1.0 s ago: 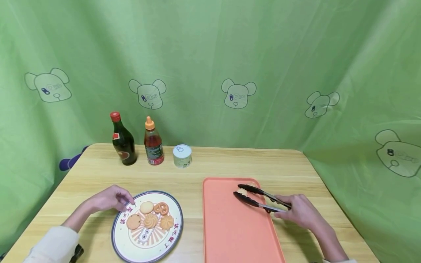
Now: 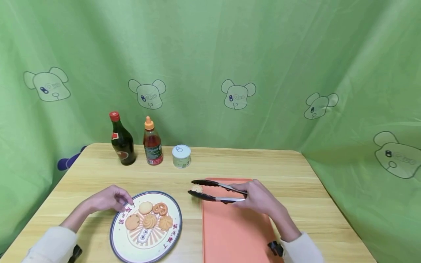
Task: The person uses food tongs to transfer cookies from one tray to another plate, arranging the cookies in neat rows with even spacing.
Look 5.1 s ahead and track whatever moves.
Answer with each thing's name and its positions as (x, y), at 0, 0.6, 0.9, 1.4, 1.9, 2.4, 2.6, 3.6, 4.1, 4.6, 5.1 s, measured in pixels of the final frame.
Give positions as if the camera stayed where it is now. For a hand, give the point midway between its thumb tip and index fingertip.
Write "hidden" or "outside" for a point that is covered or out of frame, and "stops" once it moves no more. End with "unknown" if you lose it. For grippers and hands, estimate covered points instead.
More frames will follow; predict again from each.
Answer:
black-tipped metal tongs: (220, 191) (178, 202) (167, 212) (158, 227) (163, 226) (193, 208) (211, 203) (262, 197) (270, 198) stops
pale ring-shaped swirl cookie: (197, 189) (156, 204) (144, 215) (135, 234) (136, 237) stops
right hand: (239, 194) (204, 201) (193, 209) (184, 223) (190, 221) (217, 207) (233, 204) (281, 200) (290, 202) stops

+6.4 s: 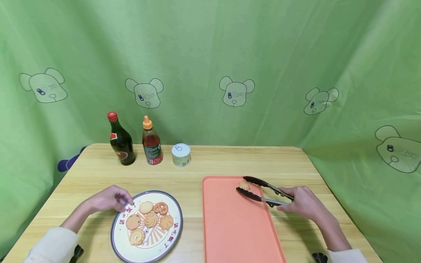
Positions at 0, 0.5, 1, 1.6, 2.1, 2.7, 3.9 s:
black-tipped metal tongs: (266, 193) (266, 193) (254, 192) (223, 198) (197, 211) (178, 229) (233, 192)
golden flower-shaped cookie: (245, 186) (245, 187) (231, 186) (199, 195) (172, 212) (155, 235) (153, 238)
right hand: (287, 198) (286, 198) (275, 195) (245, 199) (222, 209) (204, 224) (253, 205)

